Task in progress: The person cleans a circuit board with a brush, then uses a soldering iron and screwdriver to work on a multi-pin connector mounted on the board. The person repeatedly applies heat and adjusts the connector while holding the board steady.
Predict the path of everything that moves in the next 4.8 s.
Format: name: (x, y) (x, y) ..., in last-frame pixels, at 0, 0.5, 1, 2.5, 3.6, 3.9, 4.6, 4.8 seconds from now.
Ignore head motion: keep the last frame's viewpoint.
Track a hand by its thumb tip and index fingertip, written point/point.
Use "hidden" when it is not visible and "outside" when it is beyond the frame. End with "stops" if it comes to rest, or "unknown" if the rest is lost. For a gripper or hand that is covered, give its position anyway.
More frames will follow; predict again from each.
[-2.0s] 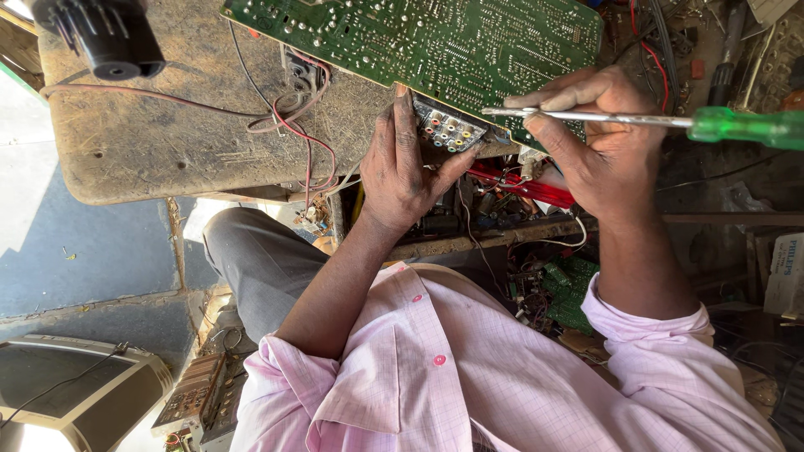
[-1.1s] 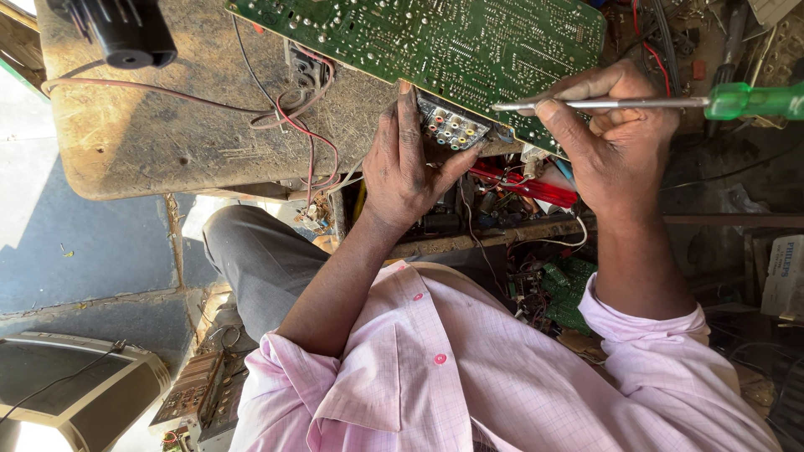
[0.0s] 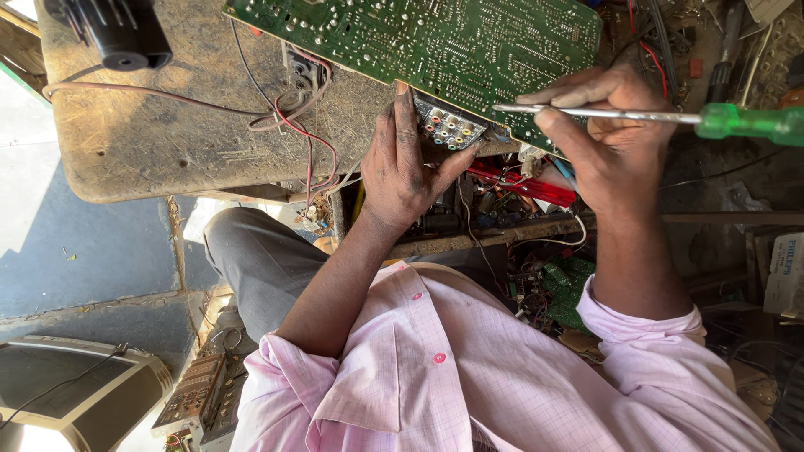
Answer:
green circuit board with multi-pin connector: (443, 41) (418, 59) (424, 74) (444, 46) stops
green-handled screwdriver: (681, 118) (749, 127) (587, 198) (500, 163) stops
soldering iron: hidden hidden hidden outside (649, 66) (647, 62) stops
left hand: (474, 152)/(402, 92) (467, 153)/(391, 101) (468, 154)/(392, 102) (476, 154)/(377, 94) (455, 118)/(442, 104) stops
right hand: (551, 109)/(572, 105) (715, 165)/(707, 161) (607, 224)/(606, 208) outside (720, 27)/(716, 52) (714, 22)/(705, 47) (715, 16)/(700, 47) (713, 15)/(700, 45)

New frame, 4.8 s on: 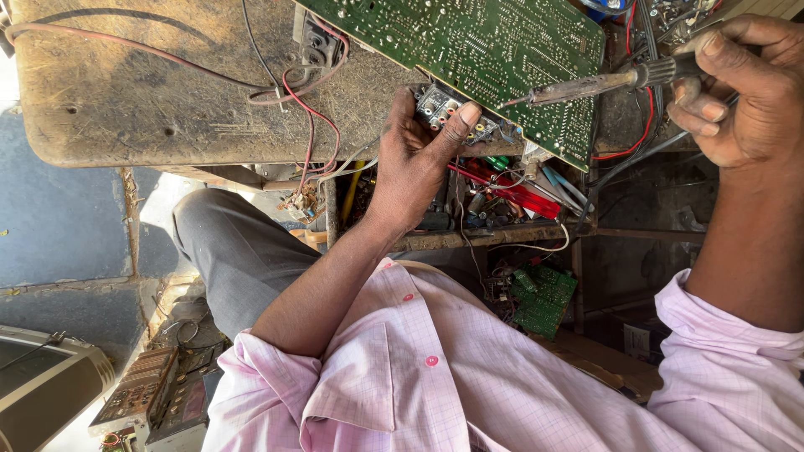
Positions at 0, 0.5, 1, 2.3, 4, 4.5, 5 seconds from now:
soldering iron: (646, 74) (643, 79) (643, 99) (638, 120) hidden (631, 36) (641, 54)
right hand: (709, 40)/(695, 66) (696, 54)/(689, 69) (688, 79)/(684, 93) (677, 109)/(669, 117) unknown

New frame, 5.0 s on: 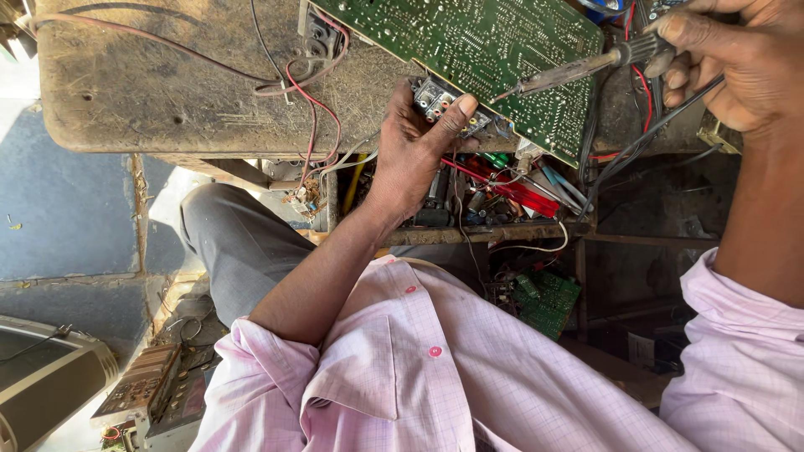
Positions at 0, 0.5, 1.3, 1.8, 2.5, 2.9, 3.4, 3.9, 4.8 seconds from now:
soldering iron: (631, 53) (628, 57) (629, 62) (624, 68) (622, 77) (621, 89) (623, 101) (622, 129) (624, 130)
left hand: (466, 105)/(448, 84) (468, 109)/(448, 85) (476, 111)/(436, 89) (473, 112)/(427, 81) (470, 114)/(424, 83) (468, 117)/(422, 76) (467, 118)/(419, 70) (464, 117)/(416, 65) (464, 119)/(405, 67)
right hand: (671, 21)/(666, 34) (666, 27)/(658, 33) (667, 33)/(662, 49) (668, 38)/(666, 51) (670, 49)/(664, 62) (663, 62)/(658, 75) (667, 88)/(656, 93) (665, 132)/(660, 129) (662, 137)/(661, 126)

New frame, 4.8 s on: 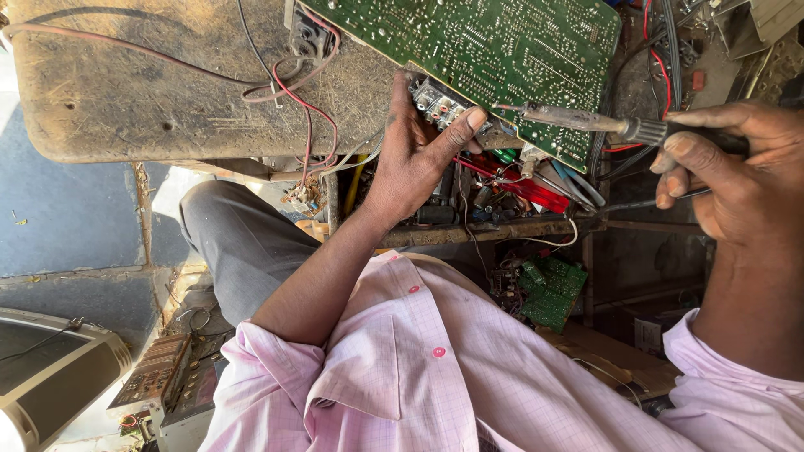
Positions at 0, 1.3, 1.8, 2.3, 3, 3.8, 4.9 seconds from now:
green circuit board with multi-pin connector: (474, 35) (467, 37) (467, 35) (465, 35) (466, 40) (450, 31) (459, 23)
soldering iron: (639, 131) (639, 128) (643, 124) (635, 120) (635, 122) (621, 123) (625, 115)
left hand: (468, 121)/(405, 64) (470, 121)/(422, 72) (471, 124)/(405, 69) (473, 120)/(434, 79) (474, 126)/(433, 70) (461, 117)/(429, 72) (468, 115)/(438, 75)
right hand: (680, 138)/(680, 126) (682, 129)/(685, 122) (690, 122)/(690, 119) (684, 116)/(680, 117) (687, 117)/(682, 117) (668, 117)/(664, 115) (680, 111)/(670, 113)

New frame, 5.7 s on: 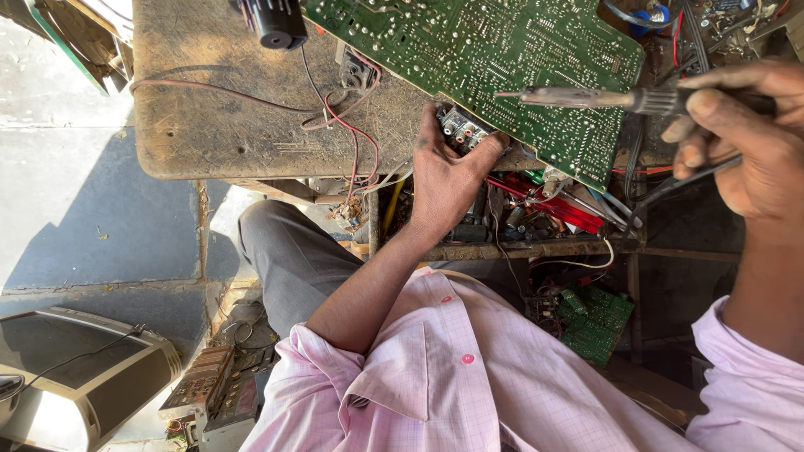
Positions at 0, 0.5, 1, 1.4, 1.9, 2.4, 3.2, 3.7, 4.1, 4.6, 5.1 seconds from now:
green circuit board with multi-pin connector: (490, 54) (493, 51) (493, 52) (491, 50) (489, 54) (481, 59) (482, 51) (484, 38) (483, 37) (489, 32) (495, 30)
soldering iron: (649, 102) (625, 95) (622, 96) (620, 94) (619, 91) (613, 92) (614, 85) (621, 74) (627, 73) (638, 23) outside
left hand: (502, 136)/(473, 100) (502, 139)/(472, 99) (501, 138)/(470, 100) (501, 137)/(472, 101) (498, 138)/(463, 103) (498, 137)/(470, 102) (496, 141)/(439, 105) (523, 159)/(443, 90) (522, 160)/(442, 91) (516, 163)/(438, 90) (514, 159)/(443, 84)
right hand: (705, 93)/(693, 96) (675, 84)/(664, 86) (670, 85)/(660, 87) (667, 85)/(658, 80) (665, 77)/(656, 73) (656, 76)/(649, 72) (656, 68)/(649, 64) (668, 58)/(662, 57) (668, 62)/(666, 57) outside outside

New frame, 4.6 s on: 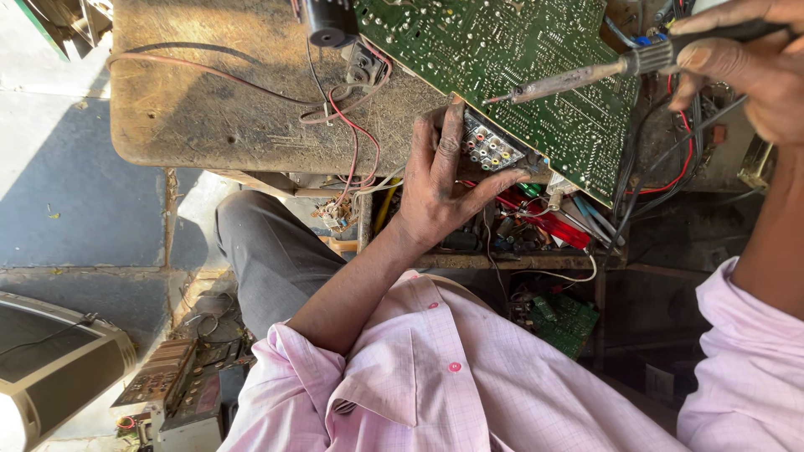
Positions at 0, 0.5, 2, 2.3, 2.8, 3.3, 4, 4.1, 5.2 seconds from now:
soldering iron: (641, 62) (642, 30) (650, 64) (645, 50) (640, 36) (634, 37) (634, 41) stops
left hand: (516, 182)/(455, 107) (514, 178)/(458, 101) (515, 177)/(458, 97) (515, 179)/(459, 98) (515, 177)/(457, 98) (519, 177)/(452, 107) (534, 165)/(452, 107) stops
right hand: (694, 43)/(684, 34) (678, 4)/(668, 20) (715, 56)/(695, 30) (696, 36)/(672, 10) (665, 13)/(642, 20) (670, 22)/(653, 8) (674, 20)/(650, 2) (668, 18)/(641, 1) (681, 29)/(663, 20)

